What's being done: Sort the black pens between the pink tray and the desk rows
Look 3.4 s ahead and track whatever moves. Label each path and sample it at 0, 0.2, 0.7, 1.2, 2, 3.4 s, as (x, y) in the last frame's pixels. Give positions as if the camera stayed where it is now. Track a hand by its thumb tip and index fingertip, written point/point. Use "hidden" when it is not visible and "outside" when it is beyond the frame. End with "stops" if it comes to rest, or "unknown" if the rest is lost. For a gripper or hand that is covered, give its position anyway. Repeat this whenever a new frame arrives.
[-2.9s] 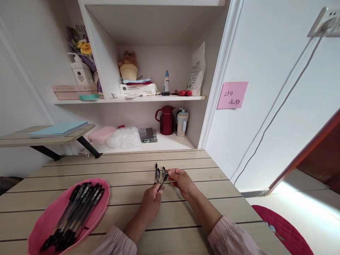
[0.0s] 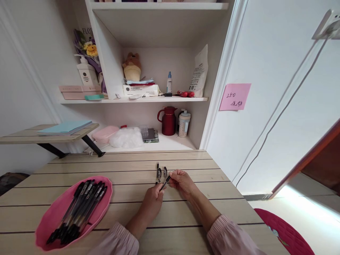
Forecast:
black gel pen: (165, 172) (165, 172) (165, 172) (165, 172) (165, 172) (174, 174)
left hand: (164, 192)/(169, 188) (164, 191)/(168, 187) (163, 191)/(167, 187) (154, 189)/(157, 188) (121, 190)/(124, 186) (80, 204)/(85, 204)
right hand: (171, 172)/(173, 177) (172, 170)/(170, 174) (173, 169)/(171, 175) (175, 172)/(173, 174) (167, 180)/(167, 183) (175, 179)/(174, 179)

